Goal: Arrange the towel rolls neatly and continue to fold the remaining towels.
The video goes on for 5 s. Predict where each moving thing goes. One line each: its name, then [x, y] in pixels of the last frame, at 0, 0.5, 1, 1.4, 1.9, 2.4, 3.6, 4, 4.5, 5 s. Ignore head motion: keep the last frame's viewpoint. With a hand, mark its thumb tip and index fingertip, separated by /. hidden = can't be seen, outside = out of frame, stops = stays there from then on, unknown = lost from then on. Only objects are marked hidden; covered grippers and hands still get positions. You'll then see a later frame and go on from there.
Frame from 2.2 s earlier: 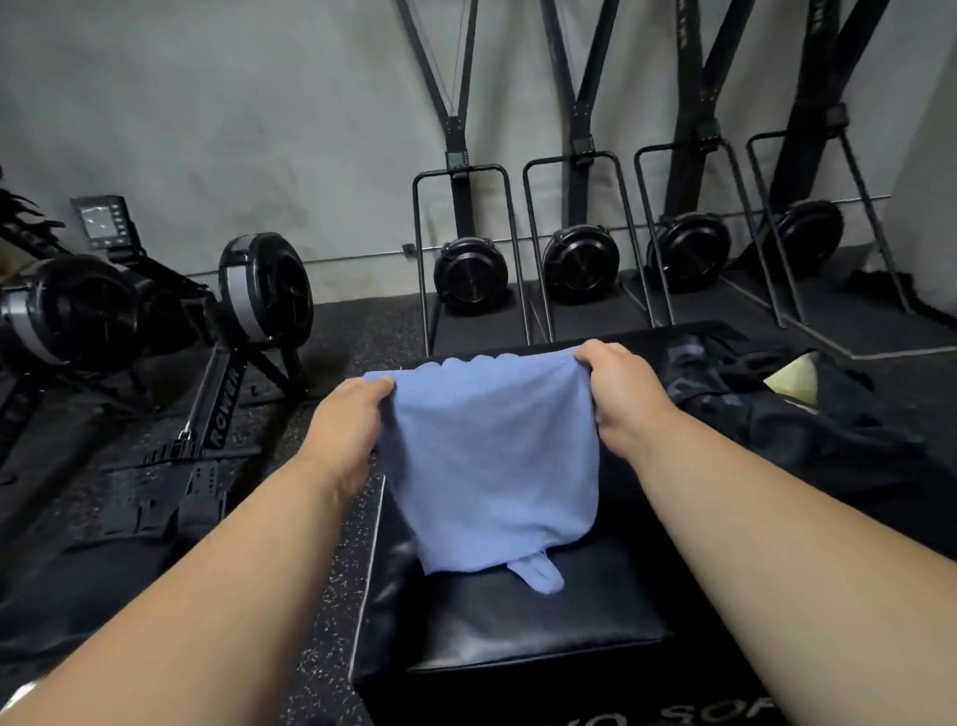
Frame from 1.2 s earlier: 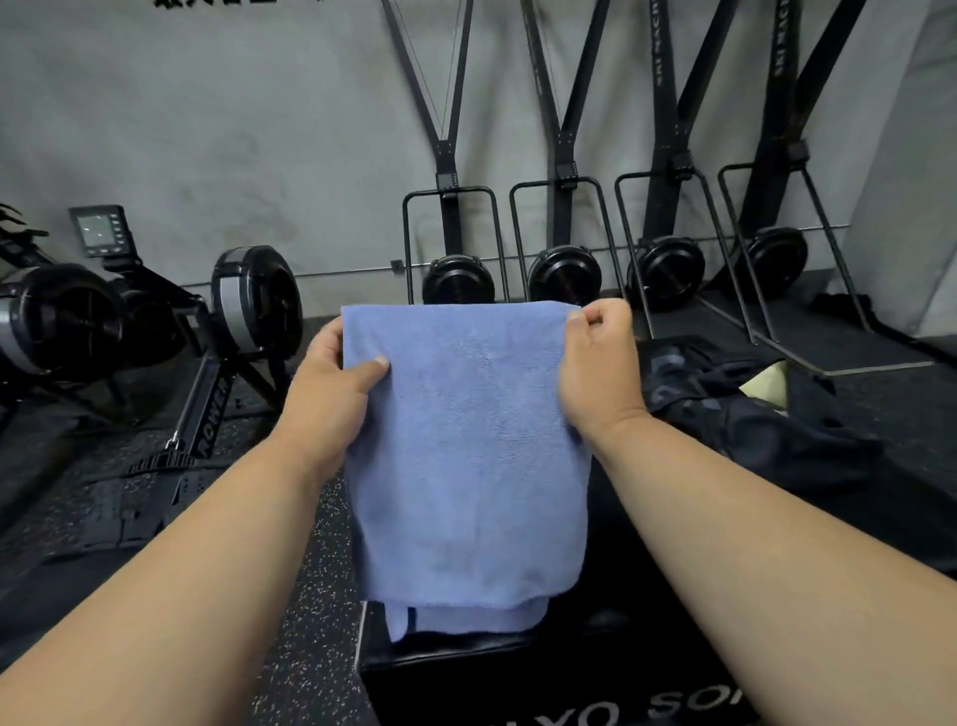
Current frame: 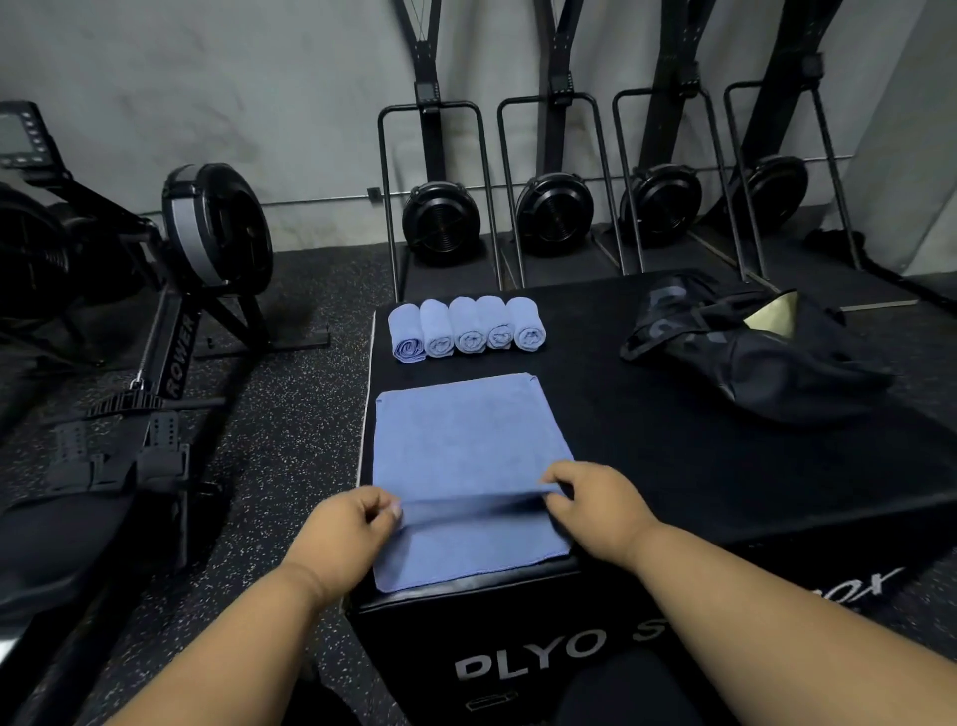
left hand: [398, 512]/[401, 522] [378, 470]/[384, 465] [380, 534]/[393, 510] [405, 603]/[399, 585] [360, 558]/[377, 552] [381, 593]/[392, 583] [395, 525]/[385, 516] [387, 510]/[371, 496] [378, 551]/[364, 572] [374, 545]/[360, 539]
right hand: [552, 494]/[545, 497] [574, 456]/[562, 456] [575, 505]/[571, 506] [547, 565]/[561, 530] [603, 525]/[598, 521] [570, 535]/[569, 533] [569, 488]/[580, 488] [559, 486]/[574, 485] [579, 535]/[596, 538] [575, 487]/[611, 511]

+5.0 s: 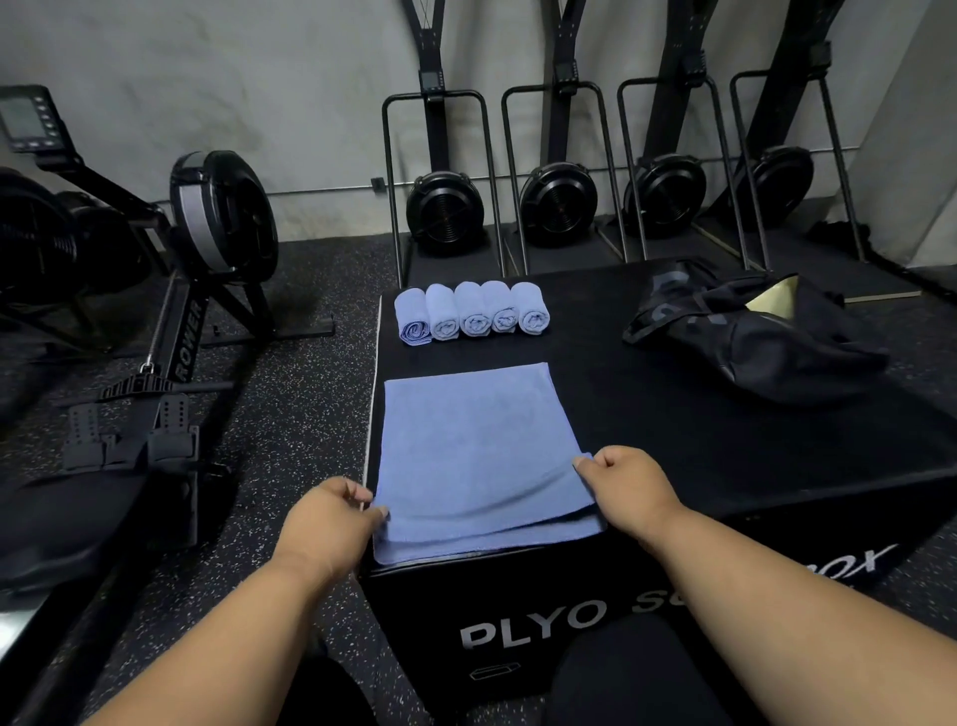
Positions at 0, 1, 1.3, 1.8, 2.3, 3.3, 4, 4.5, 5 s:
light blue towel: [477, 457] [479, 461] [477, 462] [477, 461] [476, 454] [455, 229] [470, 449] [471, 441] [470, 396]
left hand: [384, 512]/[370, 506] [384, 547]/[362, 543] [387, 538]/[365, 535] [394, 545]/[369, 573] [387, 510]/[360, 500] [340, 148]/[344, 133] [367, 521]/[381, 504] [372, 506]/[384, 506] [384, 317]/[392, 345]
right hand: [578, 458]/[613, 481] [588, 522]/[601, 517] [583, 517]/[605, 522] [584, 507]/[599, 505] [589, 504]/[597, 498] [570, 151]/[561, 134] [597, 490]/[577, 482] [589, 506]/[571, 480] [555, 350]/[595, 378]

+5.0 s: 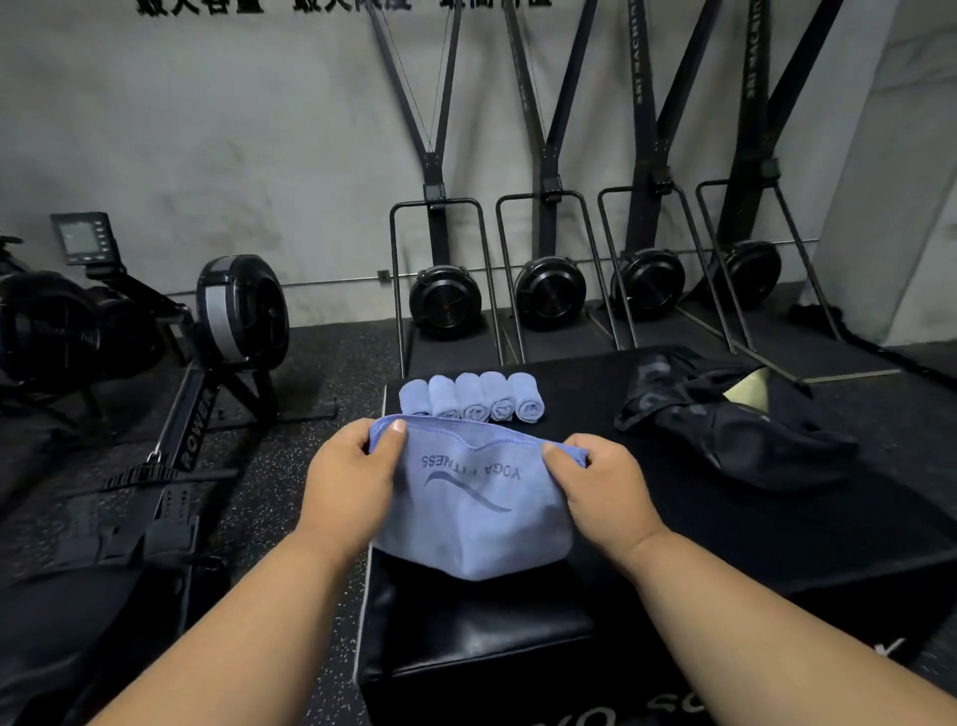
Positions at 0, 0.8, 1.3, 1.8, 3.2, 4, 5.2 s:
light blue towel: [473, 494] [485, 540] [467, 501] [460, 522] [497, 580] [497, 566] [455, 563]
left hand: [397, 423]/[404, 448] [478, 420]/[493, 433] [450, 412]/[463, 419] [422, 398]/[439, 398] [468, 719]/[476, 610] [485, 669]/[487, 654] [367, 605]/[390, 592]
right hand: [547, 450]/[583, 477] [506, 415]/[473, 433] [519, 421]/[503, 407] [514, 421]/[511, 417] [555, 657]/[562, 655] [546, 642]/[561, 636] [509, 482]/[519, 487]

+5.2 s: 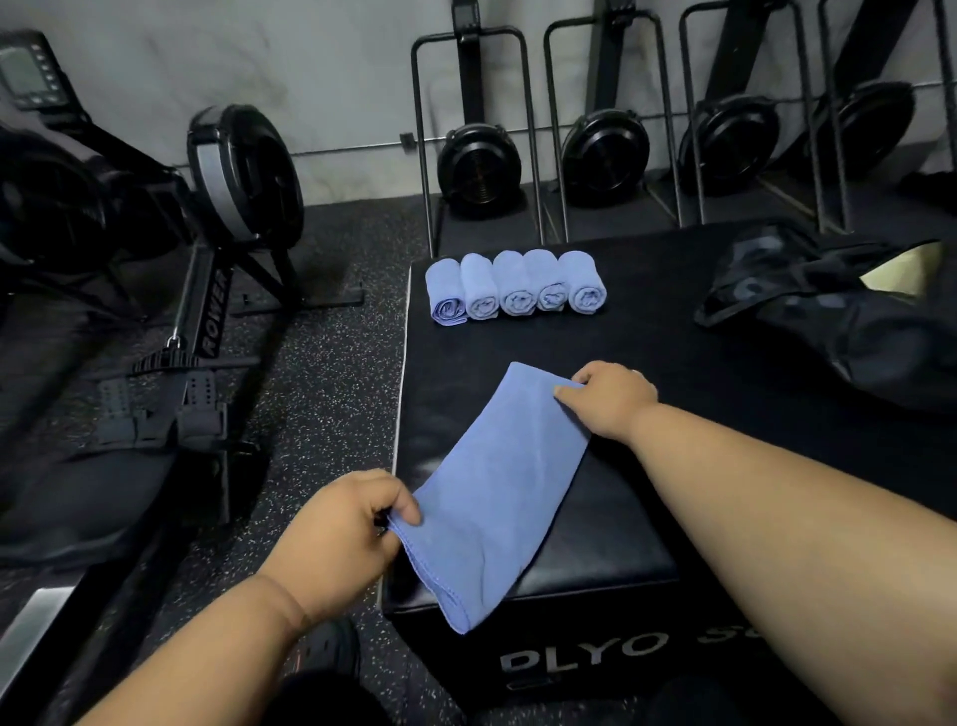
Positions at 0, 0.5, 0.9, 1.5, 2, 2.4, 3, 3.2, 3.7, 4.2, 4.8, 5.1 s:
light blue towel: [493, 486] [500, 445] [500, 456] [499, 463] [499, 476] [493, 486] [495, 485] [494, 485] [482, 494] [477, 491] [477, 498] [478, 502]
left hand: [387, 534]/[414, 526] [392, 518]/[419, 510] [393, 519]/[421, 508] [396, 523]/[419, 509] [406, 578]/[430, 571] [426, 575]/[422, 599] [424, 559]/[425, 565] [450, 597]/[455, 584] [442, 578]/[445, 606] [444, 606]/[440, 580] [429, 540]/[419, 555] [451, 599]/[445, 569]
right hand: [562, 390]/[573, 395] [583, 355]/[591, 357] [593, 372]/[605, 370] [532, 473]/[532, 435] [511, 598]/[512, 589] [522, 587]/[525, 597] [519, 573]/[531, 569] [528, 580]/[515, 584] [515, 614]/[515, 594] [512, 559]/[518, 570] [527, 549]/[548, 589] [543, 544]/[550, 580]

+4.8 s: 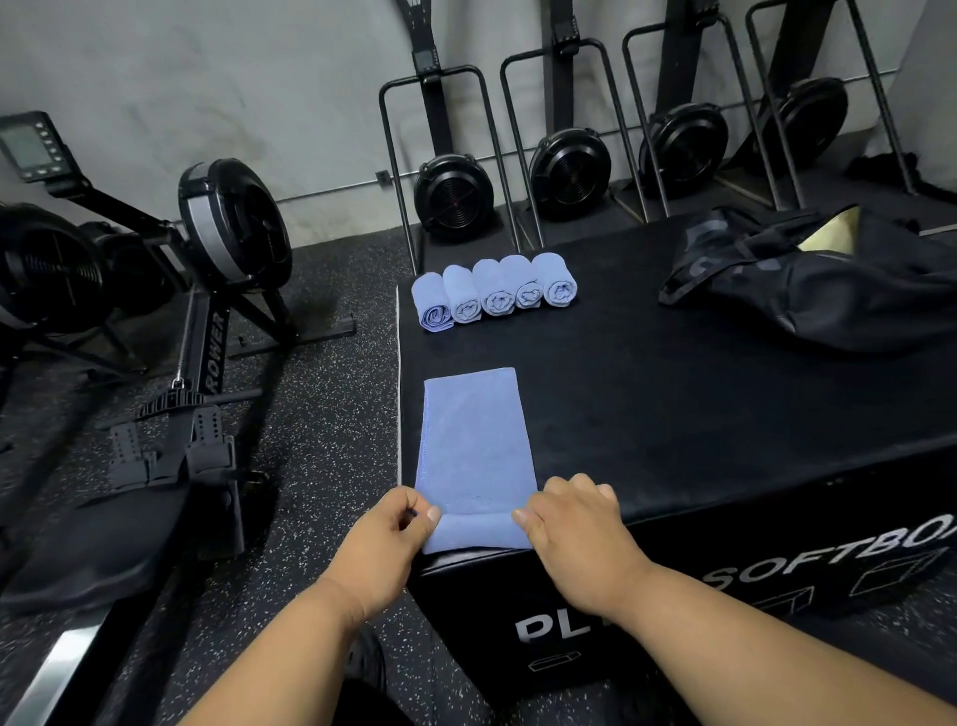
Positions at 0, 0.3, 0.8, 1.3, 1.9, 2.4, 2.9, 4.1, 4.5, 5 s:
light blue towel: [476, 464] [477, 468] [472, 481] [466, 483] [471, 477] [474, 489] [468, 494] [460, 483] [461, 480] [465, 441]
left hand: [437, 507]/[429, 522] [462, 554]/[454, 531] [451, 519]/[419, 549] [444, 526]/[440, 542] [445, 519]/[453, 506] [456, 529]/[448, 496] [460, 489]/[431, 522] [443, 465]/[429, 472] [426, 471]/[422, 474] [420, 427]/[401, 416]
right hand: [524, 502]/[547, 536] [538, 498]/[548, 527] [496, 541]/[508, 538] [500, 532]/[500, 501] [505, 501]/[518, 507] [508, 494]/[545, 517] [505, 502]/[508, 479] [486, 473]/[485, 447] [480, 495]/[492, 477] [485, 473]/[503, 463]

